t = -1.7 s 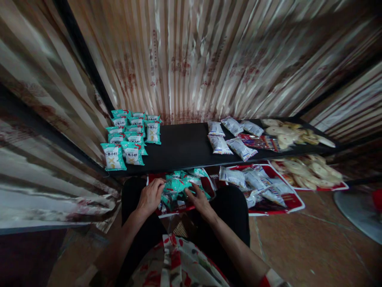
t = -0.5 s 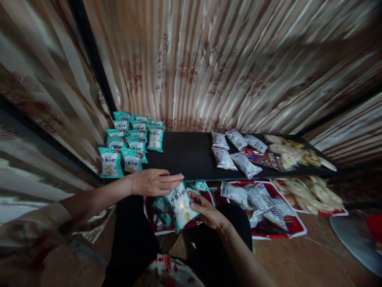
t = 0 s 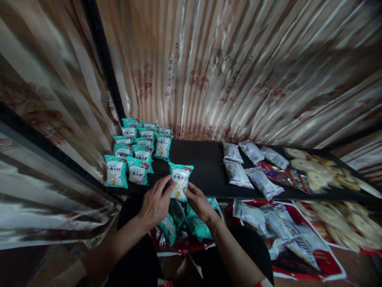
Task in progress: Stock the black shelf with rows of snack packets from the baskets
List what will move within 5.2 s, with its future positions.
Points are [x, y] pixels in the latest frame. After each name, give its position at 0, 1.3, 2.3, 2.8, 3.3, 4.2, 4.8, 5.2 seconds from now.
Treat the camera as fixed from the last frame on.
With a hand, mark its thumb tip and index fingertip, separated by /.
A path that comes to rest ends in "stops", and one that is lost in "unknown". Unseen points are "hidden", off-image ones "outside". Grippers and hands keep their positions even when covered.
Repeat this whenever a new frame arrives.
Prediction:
teal and white snack packet: [180, 181] [162, 156] stops
teal and white snack packet: hidden hidden [176, 212] [178, 225] [181, 221] [163, 172] stops
left hand: [167, 193]/[176, 182] [164, 181]/[164, 168] [172, 227]/[174, 219] unknown
right hand: [184, 190]/[181, 184] [165, 162]/[167, 155] [180, 221]/[177, 209] [187, 233]/[185, 221] [190, 240]/[186, 220] [164, 180]/[165, 173] [163, 176]/[164, 169] [203, 209]/[201, 203]

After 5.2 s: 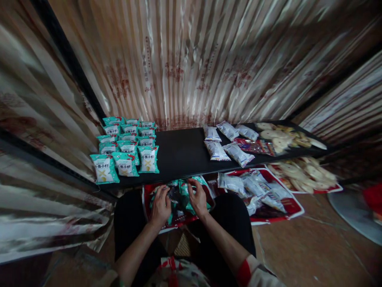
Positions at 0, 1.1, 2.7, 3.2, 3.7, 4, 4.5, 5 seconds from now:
teal and white snack packet: [187, 194] [193, 197] [193, 181] [185, 160] [171, 136] [166, 132] stops
left hand: [166, 197]/[170, 189] [195, 202]/[189, 193] unknown
right hand: [190, 185]/[188, 181] [208, 214]/[198, 201] [204, 167]/[194, 154] [185, 142]/[183, 130] [176, 130]/[174, 132] unknown

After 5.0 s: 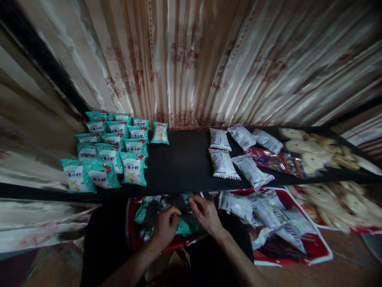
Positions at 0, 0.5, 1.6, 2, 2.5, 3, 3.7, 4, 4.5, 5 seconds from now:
teal and white snack packet: hidden [180, 215] [191, 235] [182, 225] [172, 191] [166, 148] [158, 137] [159, 136] [156, 135] [157, 142]
left hand: [176, 215]/[182, 215] [179, 211]/[180, 204] [190, 235]/[184, 221] [180, 221]/[173, 215] [168, 187]/[163, 184] [164, 166]/[160, 154] [159, 155]/[157, 144] [160, 156]/[157, 143] [159, 155]/[156, 143] [165, 188]/[171, 179]
right hand: [191, 200]/[187, 203] [181, 216]/[184, 200] [202, 236]/[196, 224] [198, 225]/[188, 211] [179, 199]/[178, 183] [170, 152]/[172, 144] [161, 140]/[164, 138] [161, 139]/[166, 133] [158, 138]/[161, 133] [171, 162]/[172, 155]

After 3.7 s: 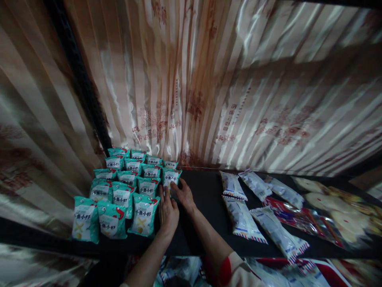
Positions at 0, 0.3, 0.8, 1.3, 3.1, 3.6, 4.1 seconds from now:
teal and white snack packet: [171, 179] [171, 178] [168, 176] [170, 194] stops
teal and white snack packet: hidden hidden hidden hidden outside [187, 281] [185, 233]
left hand: [171, 200]/[169, 186] [171, 201]/[169, 185] [170, 199]/[168, 185] [179, 247]/[185, 234] outside/[189, 285] outside/[179, 265] unknown
right hand: [173, 183]/[175, 179] [174, 181]/[177, 174] [171, 180]/[173, 174] [186, 212]/[186, 202] unknown

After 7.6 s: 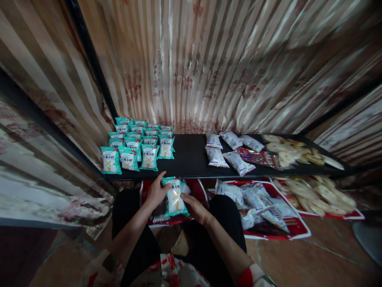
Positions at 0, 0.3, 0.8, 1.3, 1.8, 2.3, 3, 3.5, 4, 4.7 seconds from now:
teal and white snack packet: [174, 197] [179, 189] [176, 158] [168, 152] [166, 150] [165, 149] [164, 154] stops
teal and white snack packet: [189, 207] [189, 207] [189, 207] [189, 207] [189, 207] [189, 207] [186, 208] [183, 206] [184, 205] [174, 193]
left hand: [168, 184]/[166, 173] [175, 180]/[172, 166] [174, 177]/[173, 165] [164, 172]/[166, 161] [158, 172]/[158, 159] [158, 170]/[158, 159] [177, 210]/[178, 205] [178, 215]/[180, 210] [179, 210]/[181, 199] [164, 186]/[164, 182]
right hand: [181, 195]/[176, 198] [184, 193]/[180, 190] [177, 164]/[178, 162] [170, 157]/[172, 153] [165, 155]/[175, 145] [165, 152]/[172, 145] [187, 207]/[185, 201] [185, 207]/[184, 201] [189, 202]/[184, 199] [177, 193]/[173, 185]

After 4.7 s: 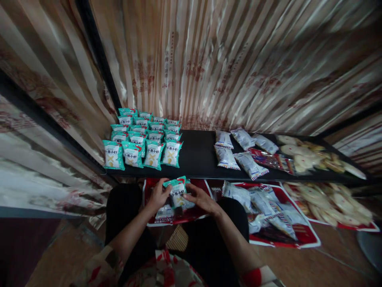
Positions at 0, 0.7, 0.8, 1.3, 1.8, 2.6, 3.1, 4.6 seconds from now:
teal and white snack packet: [178, 193] [175, 187] [174, 186] [167, 169] [158, 162] [157, 160] [158, 157] [153, 154]
left hand: [170, 186]/[169, 181] [167, 195]/[164, 186] [166, 193]/[164, 184] [159, 177]/[156, 168] [148, 175]/[148, 166] [139, 160]/[125, 149] stops
right hand: [184, 196]/[180, 186] [176, 193]/[176, 186] [175, 192]/[175, 183] [166, 176]/[168, 168] [157, 168]/[161, 161] [155, 165]/[161, 159] [156, 163]/[162, 156] [153, 154]/[165, 144]

